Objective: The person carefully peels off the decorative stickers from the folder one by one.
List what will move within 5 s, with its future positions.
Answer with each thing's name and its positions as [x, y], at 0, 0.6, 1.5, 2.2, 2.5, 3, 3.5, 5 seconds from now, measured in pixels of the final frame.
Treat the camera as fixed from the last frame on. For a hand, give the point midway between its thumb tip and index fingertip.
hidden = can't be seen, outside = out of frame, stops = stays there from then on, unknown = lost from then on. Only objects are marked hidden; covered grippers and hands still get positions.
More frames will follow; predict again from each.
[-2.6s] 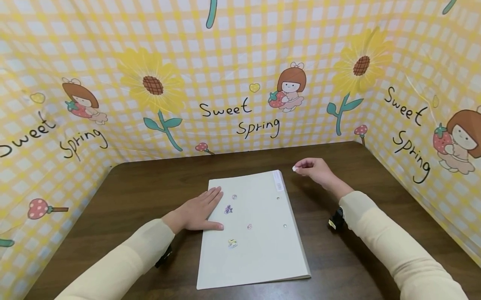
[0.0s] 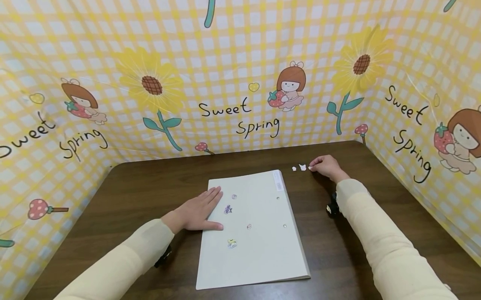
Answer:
right hand: [301, 167] [301, 167] [297, 163] [268, 174] [257, 185] [245, 205] [241, 223] [240, 227]

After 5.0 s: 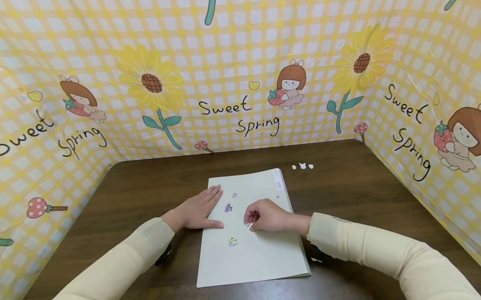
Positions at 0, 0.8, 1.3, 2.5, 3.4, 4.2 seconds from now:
small pink sticker: [250, 225] [250, 224] [250, 226] [261, 204] [283, 180] [308, 163]
right hand: [240, 225] [241, 226] [243, 226] [252, 203] [274, 179] [300, 163]

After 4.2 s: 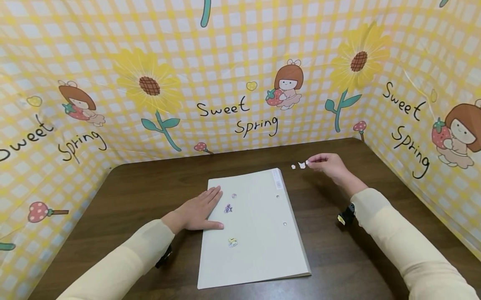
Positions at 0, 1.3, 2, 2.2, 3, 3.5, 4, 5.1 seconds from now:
small pink sticker: [307, 163] [318, 163] stops
right hand: [299, 163] [309, 163] [308, 165] [308, 165] [308, 165] [308, 165] [309, 162] [271, 164]

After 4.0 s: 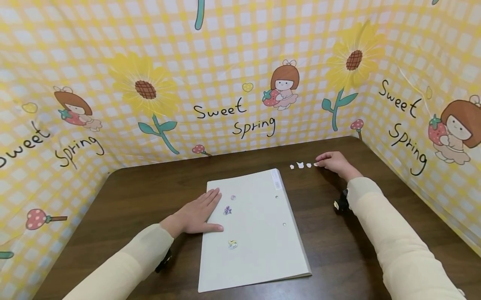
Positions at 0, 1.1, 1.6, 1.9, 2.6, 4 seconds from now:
right hand: [307, 162] [269, 164] [245, 172] [234, 180] [223, 191] [225, 198]

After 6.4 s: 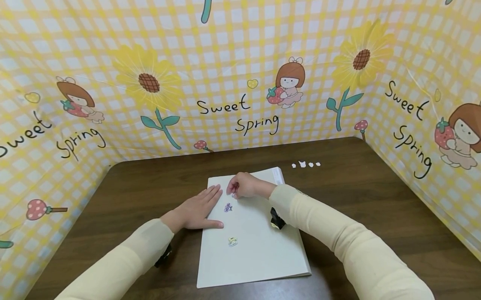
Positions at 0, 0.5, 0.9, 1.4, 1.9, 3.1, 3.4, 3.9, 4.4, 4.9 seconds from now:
round lilac sticker: [234, 195] [235, 195] [236, 194] [237, 194] [239, 192] [265, 176] [277, 171] [299, 163] [320, 158] [326, 160]
right hand: [224, 195] [226, 195] [227, 194] [230, 191] [233, 188] [258, 176] [269, 171] [291, 164] [310, 159] [315, 159]

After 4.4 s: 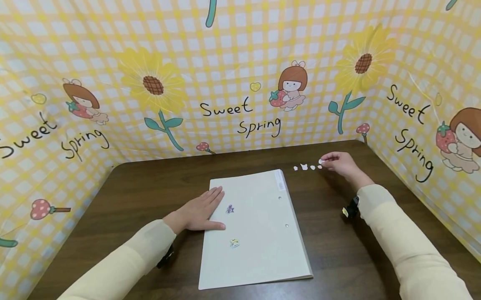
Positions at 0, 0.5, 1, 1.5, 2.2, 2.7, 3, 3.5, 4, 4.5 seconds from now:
right hand: [312, 162] [317, 162] [317, 165] [317, 166] [317, 167] [317, 166] [317, 166] [317, 163] [299, 164] [275, 169]

